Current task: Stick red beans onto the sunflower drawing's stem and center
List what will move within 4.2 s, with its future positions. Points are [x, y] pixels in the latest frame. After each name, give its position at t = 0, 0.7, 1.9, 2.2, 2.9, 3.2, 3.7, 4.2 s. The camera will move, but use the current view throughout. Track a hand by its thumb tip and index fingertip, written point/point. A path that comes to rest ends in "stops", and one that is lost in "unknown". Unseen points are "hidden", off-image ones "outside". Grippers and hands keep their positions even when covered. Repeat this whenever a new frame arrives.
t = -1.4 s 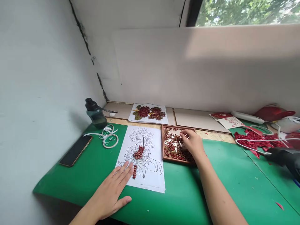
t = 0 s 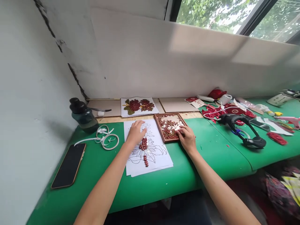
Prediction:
left hand: [145, 129]/[146, 124] [141, 126]/[140, 127] stops
right hand: [177, 131]/[177, 132] [150, 126]/[150, 126] [142, 145]/[141, 145] [142, 145]/[141, 144] [143, 146]/[142, 147] [143, 146]/[143, 147] [158, 126]/[156, 125] [166, 124]/[163, 122]

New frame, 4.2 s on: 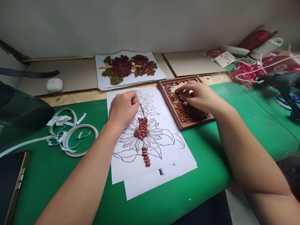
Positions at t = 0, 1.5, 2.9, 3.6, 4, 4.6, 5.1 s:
red bean: hidden hidden [140, 137] [142, 137] [144, 135] [147, 132] [151, 129]
right hand: [180, 97]/[174, 92] [176, 111]/[179, 111] [144, 137]/[142, 139] [146, 135]/[145, 138] [146, 141]/[145, 144] [145, 139]/[143, 143] [152, 129]/[148, 130]

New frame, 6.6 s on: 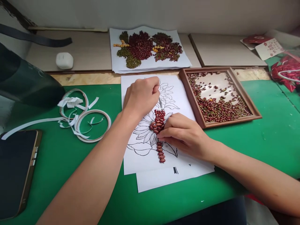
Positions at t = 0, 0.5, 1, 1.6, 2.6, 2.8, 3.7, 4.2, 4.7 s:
red bean: hidden hidden hidden hidden hidden [206, 89] [162, 132] [159, 134] hidden
right hand: [161, 135]/[159, 137] [161, 133]/[160, 135] [166, 135]/[162, 136] [164, 141]/[160, 142] [213, 92]/[207, 93] [216, 92]/[206, 92] [167, 132]/[163, 136] [166, 133]/[161, 136] [167, 137]/[159, 135]

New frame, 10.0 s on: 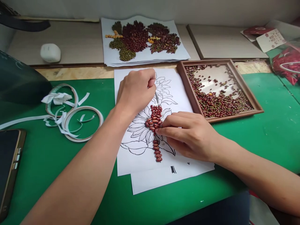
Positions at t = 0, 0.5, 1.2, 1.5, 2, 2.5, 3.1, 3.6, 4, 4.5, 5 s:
right hand: [166, 133]/[160, 135] [165, 135]/[154, 132] [164, 135]/[155, 136] [167, 132]/[157, 132] [164, 135]/[154, 134] [164, 135]/[160, 137] [166, 134]/[159, 135] [164, 134]/[155, 135] [165, 133]/[157, 134] [165, 135]/[159, 135] [164, 136]/[156, 134]

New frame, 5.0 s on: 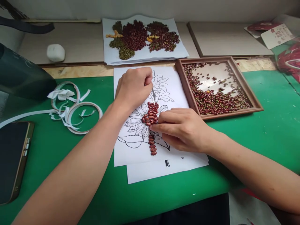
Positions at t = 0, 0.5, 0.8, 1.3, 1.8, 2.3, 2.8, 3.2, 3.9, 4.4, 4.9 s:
right hand: [159, 130]/[152, 129] [161, 129]/[154, 130] [162, 128]/[154, 131] [163, 129]/[152, 130] [163, 129]/[152, 130] [161, 133]/[152, 136] [163, 128]/[149, 128] [161, 130]/[149, 129] [205, 82]/[201, 78] [210, 76]/[206, 78] [156, 130]/[162, 132]

